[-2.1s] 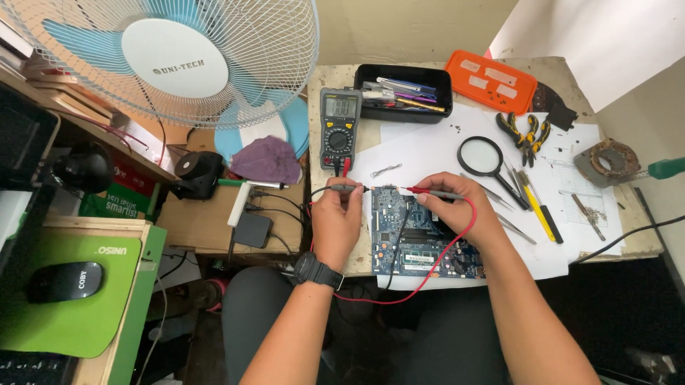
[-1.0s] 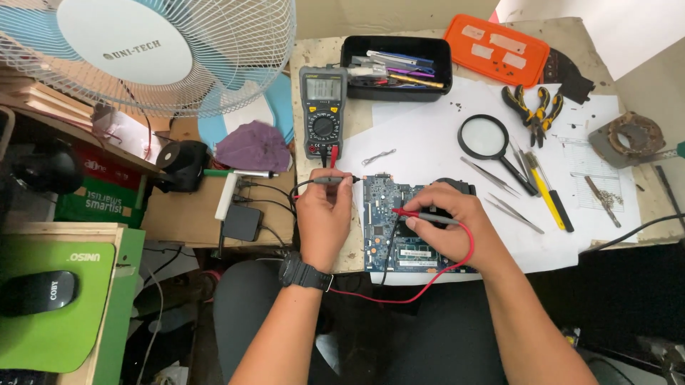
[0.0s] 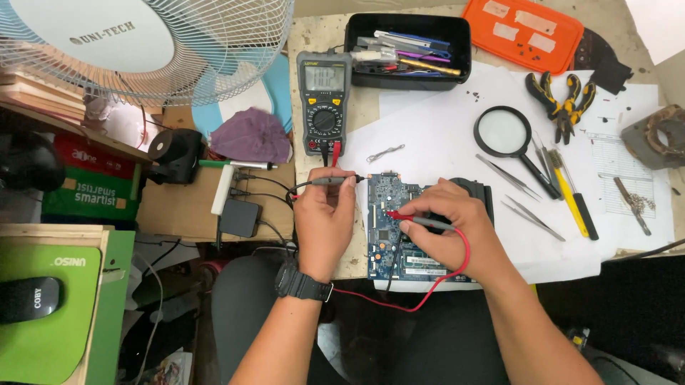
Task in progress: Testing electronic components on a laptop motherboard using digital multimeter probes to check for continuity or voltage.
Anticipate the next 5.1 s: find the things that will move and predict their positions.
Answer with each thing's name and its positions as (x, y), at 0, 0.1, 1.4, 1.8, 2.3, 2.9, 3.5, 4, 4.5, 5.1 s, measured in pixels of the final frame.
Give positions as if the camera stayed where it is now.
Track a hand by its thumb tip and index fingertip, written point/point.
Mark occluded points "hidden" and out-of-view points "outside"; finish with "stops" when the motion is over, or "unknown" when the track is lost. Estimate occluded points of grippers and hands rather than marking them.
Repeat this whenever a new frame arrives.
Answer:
red multimeter probe: (422, 220) (420, 221) (419, 211) (416, 212) (417, 209) (420, 204) (411, 199) stops
right hand: (404, 224)/(401, 216) (401, 224)/(399, 215) (400, 216)/(400, 206) (398, 218)/(400, 207) (398, 217)/(401, 205) (401, 212)/(403, 199) (394, 208)/(395, 196) stops

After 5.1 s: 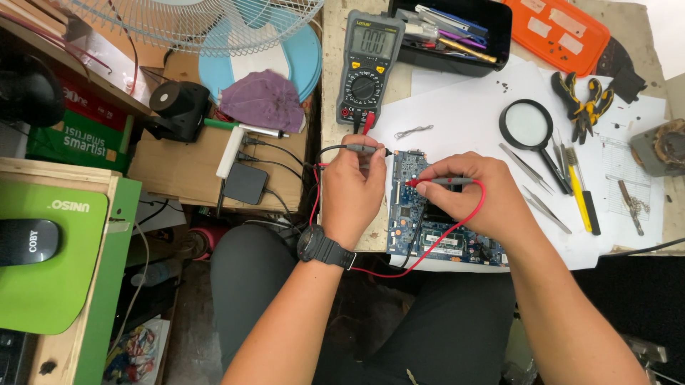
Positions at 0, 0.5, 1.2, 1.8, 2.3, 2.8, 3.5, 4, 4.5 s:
red multimeter probe: (439, 181) (439, 181) (440, 181) (440, 181) (440, 181) (441, 182) (439, 181) (433, 180) (423, 179)

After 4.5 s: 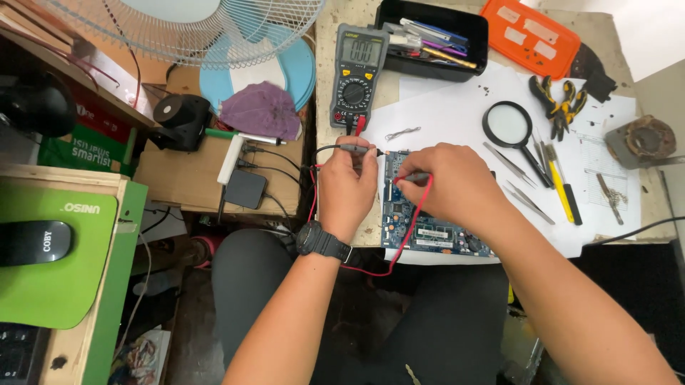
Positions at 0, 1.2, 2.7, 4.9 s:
red multimeter probe: (413, 176) (404, 174) (423, 258) hidden
black multimeter probe: (359, 149) (342, 145) (339, 148) (362, 154)
left hand: (370, 152)/(365, 148) (354, 146)/(351, 143) (354, 148)/(348, 143) (373, 153)/(369, 149)
right hand: (406, 184)/(401, 178) (396, 184)/(397, 179) (416, 248)/(412, 237) unknown

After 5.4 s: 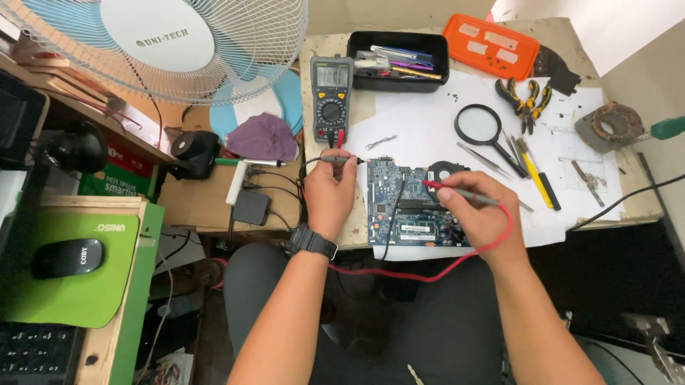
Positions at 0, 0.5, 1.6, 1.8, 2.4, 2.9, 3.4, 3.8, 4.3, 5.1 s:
red multimeter probe: (462, 192) (438, 178) (419, 175) (417, 173) (416, 173) (416, 174) (417, 175) (419, 174) (446, 173) (462, 218)
right hand: (441, 193)/(445, 183) (427, 181)/(428, 173) (413, 179)/(411, 173) (410, 179)/(409, 172) (408, 179)/(407, 173) (409, 179)/(409, 172) (408, 179)/(409, 172) (411, 178)/(410, 172) (436, 176)/(438, 168) (457, 219)/(451, 210)

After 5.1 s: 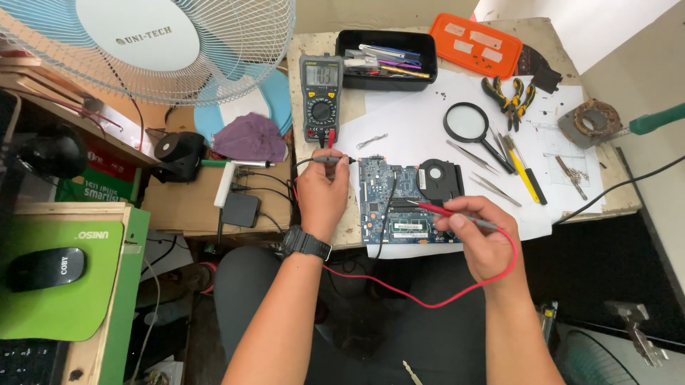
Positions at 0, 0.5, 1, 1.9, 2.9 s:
red multimeter probe: (455, 215) (440, 176) (411, 160) (409, 159) (415, 158)
right hand: (451, 217)/(445, 208) (431, 178)/(431, 167) (402, 164)/(401, 153) (399, 164)/(398, 153) (405, 162)/(404, 152)

